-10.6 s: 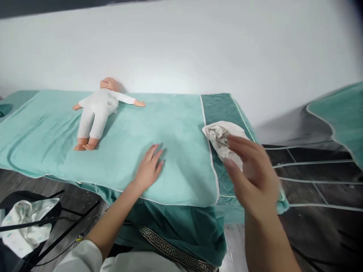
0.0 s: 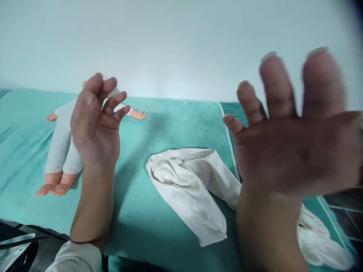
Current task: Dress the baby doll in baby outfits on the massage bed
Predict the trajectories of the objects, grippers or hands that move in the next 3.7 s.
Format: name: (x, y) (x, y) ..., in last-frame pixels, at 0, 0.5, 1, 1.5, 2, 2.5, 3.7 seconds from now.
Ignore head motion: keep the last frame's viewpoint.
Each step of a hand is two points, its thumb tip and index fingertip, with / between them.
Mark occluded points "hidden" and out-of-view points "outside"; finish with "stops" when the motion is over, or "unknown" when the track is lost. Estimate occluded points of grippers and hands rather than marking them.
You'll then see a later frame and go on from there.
white printed baby wrap shirt: (190, 185) (190, 185) (190, 185) (188, 177) (175, 140) hidden (169, 162)
left hand: (93, 94)/(99, 78) (132, 109)/(129, 106) (162, 140)/(159, 142) (162, 148)/(163, 148) (137, 118)/(141, 114) (60, 181)/(86, 156) (158, 136)/(153, 126)

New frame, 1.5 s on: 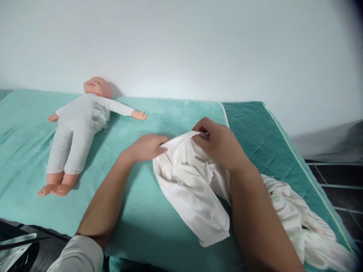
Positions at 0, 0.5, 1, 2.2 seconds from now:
white printed baby wrap shirt: (190, 178) (182, 148) hidden (172, 167)
left hand: (163, 149)/(164, 148) (139, 119)/(143, 114) (62, 184)/(88, 158) (159, 137)/(154, 127)
right hand: (198, 137)/(196, 135) (216, 128)/(215, 123) outside/(340, 201) (176, 139)/(181, 129)

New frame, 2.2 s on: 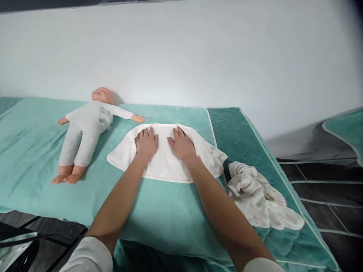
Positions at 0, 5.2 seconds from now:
left hand: (156, 136)/(152, 128) (108, 202)/(114, 195)

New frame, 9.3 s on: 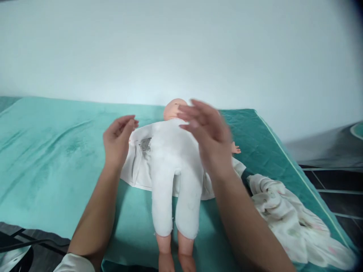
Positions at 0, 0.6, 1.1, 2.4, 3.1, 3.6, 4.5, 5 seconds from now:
baby doll with white cloth body: (176, 155) (176, 158) (174, 156) (176, 156) (175, 157) (175, 157) (173, 162) (173, 162)
white printed baby wrap shirt: (141, 160) (141, 160) (133, 167) (123, 166) (123, 169) (136, 158) (140, 151) (159, 144)
left hand: (130, 123)/(133, 118) (127, 138)/(128, 129) (130, 137)/(130, 138) (124, 132)/(124, 128) (147, 138)/(148, 135) (141, 141)/(146, 136) (116, 143)/(122, 129) (158, 155)/(158, 150)
right hand: (185, 127)/(183, 108) (133, 139)/(134, 132) (131, 139)/(134, 134) (136, 138)/(143, 134) (144, 140)/(146, 142) (151, 135)/(149, 134) (158, 141)/(148, 141) (178, 133)/(179, 130)

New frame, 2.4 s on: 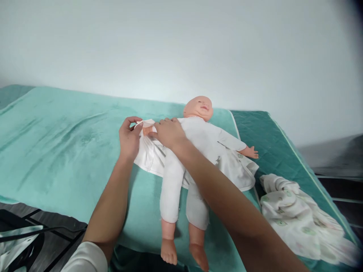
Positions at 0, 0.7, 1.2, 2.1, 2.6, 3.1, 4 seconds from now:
white printed baby wrap shirt: (150, 154) (153, 157) (165, 147) (162, 141) (184, 136) (181, 137) (187, 142)
left hand: (143, 124)/(142, 121) (168, 130)/(167, 128) (160, 134)/(164, 129) (131, 136)/(136, 122) (179, 147)/(178, 142) (192, 177)/(191, 182) (194, 161)/(191, 163)
right hand: (151, 132)/(157, 128) (159, 134)/(160, 137) (168, 129)/(165, 128) (177, 134)/(166, 134) (199, 128)/(201, 125) (197, 120)/(199, 119) (208, 118)/(212, 124)

